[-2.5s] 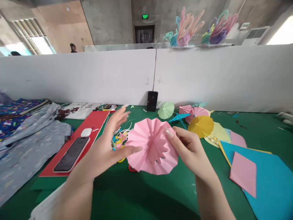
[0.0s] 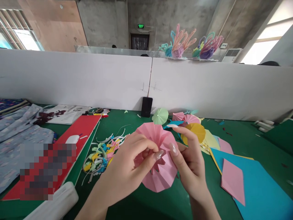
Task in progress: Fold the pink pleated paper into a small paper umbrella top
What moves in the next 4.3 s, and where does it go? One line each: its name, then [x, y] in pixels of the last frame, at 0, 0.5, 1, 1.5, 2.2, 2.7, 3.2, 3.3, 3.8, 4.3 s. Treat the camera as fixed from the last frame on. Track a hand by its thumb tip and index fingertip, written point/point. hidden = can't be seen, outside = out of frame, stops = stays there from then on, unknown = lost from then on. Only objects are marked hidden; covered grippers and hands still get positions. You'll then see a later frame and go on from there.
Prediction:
pink pleated paper umbrella top: [154, 156] [155, 159] [153, 157] [147, 159] [144, 161] [146, 156] [154, 153] [156, 154] [158, 154] [158, 156]
left hand: [154, 152]/[157, 159] [161, 157]/[158, 163] [157, 156]/[156, 165] [145, 140]/[144, 125] [142, 137]/[143, 131] [140, 137]/[142, 129] [150, 145]/[150, 150] [153, 149]/[155, 154] [159, 156]/[160, 167] [161, 160]/[161, 169]
right hand: [173, 145]/[171, 130] [168, 152]/[169, 133] [165, 152]/[165, 131] [163, 149]/[162, 128] [163, 143]/[166, 157] [162, 144]/[164, 159] [167, 140]/[169, 156] [167, 142]/[168, 157] [167, 148]/[167, 162] [167, 152]/[168, 166]

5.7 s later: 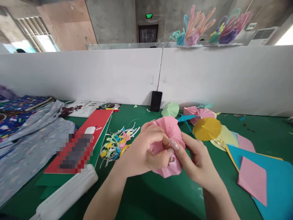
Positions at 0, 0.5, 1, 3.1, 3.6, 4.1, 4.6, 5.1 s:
pink pleated paper umbrella top: [166, 147] [157, 142] [154, 144] [191, 155] [174, 149] [147, 139] [148, 131] [145, 127]
left hand: [170, 150]/[169, 155] [84, 138]/[72, 131] [82, 148]/[72, 144] unknown
right hand: [170, 144]/[179, 156] [167, 140]/[175, 153] [165, 140]/[176, 155] [218, 142]/[211, 162] [194, 134]/[186, 150] [166, 119]/[170, 134] [164, 116]/[168, 131] [157, 121]/[157, 131]

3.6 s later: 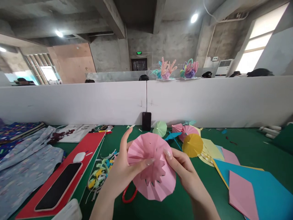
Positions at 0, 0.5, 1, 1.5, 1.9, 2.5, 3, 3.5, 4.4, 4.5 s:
pink pleated paper umbrella top: [152, 166] [132, 159] [133, 151] [132, 148] [133, 151] [136, 154] [138, 155] [138, 155] [136, 151] [136, 150]
left hand: [150, 152]/[131, 127] [128, 146]/[123, 126] [128, 142]/[124, 135] [130, 146]/[131, 149] [135, 147]/[136, 150] [138, 150]/[138, 155] [138, 152]/[139, 158] [139, 155]/[139, 162] [132, 146]/[135, 155] [133, 147]/[134, 156]
right hand: [164, 151]/[161, 166] [147, 140]/[152, 153] [146, 137]/[151, 150] [140, 142]/[142, 151] [140, 142]/[142, 153] [142, 142]/[147, 156] [143, 142]/[143, 155] [144, 144]/[145, 157] [144, 143]/[147, 155] [143, 143]/[145, 153]

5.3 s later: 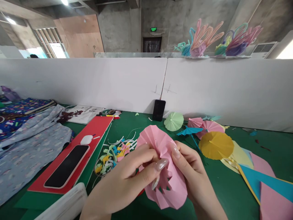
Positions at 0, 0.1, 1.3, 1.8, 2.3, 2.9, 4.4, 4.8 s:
pink pleated paper umbrella top: [162, 166] [162, 167] [160, 164] [159, 163] [158, 164] [164, 168] [145, 185] [155, 174]
left hand: [162, 159]/[155, 178] [164, 160]/[155, 180] [164, 164]/[163, 181] [164, 165]/[155, 183] [165, 167]/[157, 188] [153, 152]/[150, 166] [145, 155]/[153, 138] [142, 146]/[144, 136]
right hand: [170, 147]/[174, 169] [171, 147]/[175, 169] [165, 156]/[175, 173] [162, 157]/[172, 172] [163, 160]/[169, 172] [176, 149]/[181, 169] [159, 160]/[175, 173] [162, 150]/[169, 170]

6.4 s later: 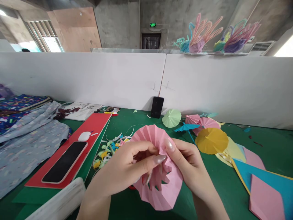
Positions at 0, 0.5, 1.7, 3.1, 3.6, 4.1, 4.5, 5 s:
pink pleated paper umbrella top: [156, 167] [153, 161] [152, 152] [155, 152] [156, 152] [156, 152] [159, 157] [161, 157]
left hand: [162, 161]/[161, 172] [161, 155]/[156, 172] [135, 127]/[129, 116] [152, 144]/[150, 151] [152, 143]/[155, 150] [161, 150]/[158, 160] [167, 153]/[163, 167] [169, 154]/[163, 171]
right hand: [164, 142]/[166, 164] [161, 144]/[171, 164] [167, 134]/[171, 153] [166, 132]/[173, 148] [166, 134]/[175, 152] [170, 132]/[176, 153] [172, 137]/[179, 159] [171, 140]/[184, 161]

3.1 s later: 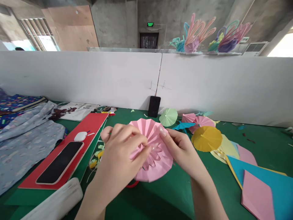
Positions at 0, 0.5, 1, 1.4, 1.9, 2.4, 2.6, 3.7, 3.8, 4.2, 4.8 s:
pink pleated paper umbrella top: [149, 150] [150, 150] [150, 150] [152, 154] [153, 154] [155, 155] [155, 156] [151, 162] [152, 164] [152, 150] [150, 153]
left hand: [146, 142]/[144, 149] [146, 142]/[149, 148] [155, 148]/[152, 157] [160, 150]/[156, 165] [162, 152]/[156, 168] [161, 154]/[158, 171] [161, 155]/[159, 171] [155, 158]/[154, 174] [157, 157]/[157, 174] [139, 133]/[139, 138] [140, 133]/[135, 115]
right hand: [160, 130]/[167, 145] [160, 132]/[168, 149] [163, 130]/[169, 151] [164, 135]/[171, 156] [163, 138]/[177, 158] [159, 142]/[174, 162] [158, 143]/[169, 163] [153, 148]/[172, 162] [153, 148]/[170, 163] [165, 131]/[176, 151] [166, 134]/[172, 148]

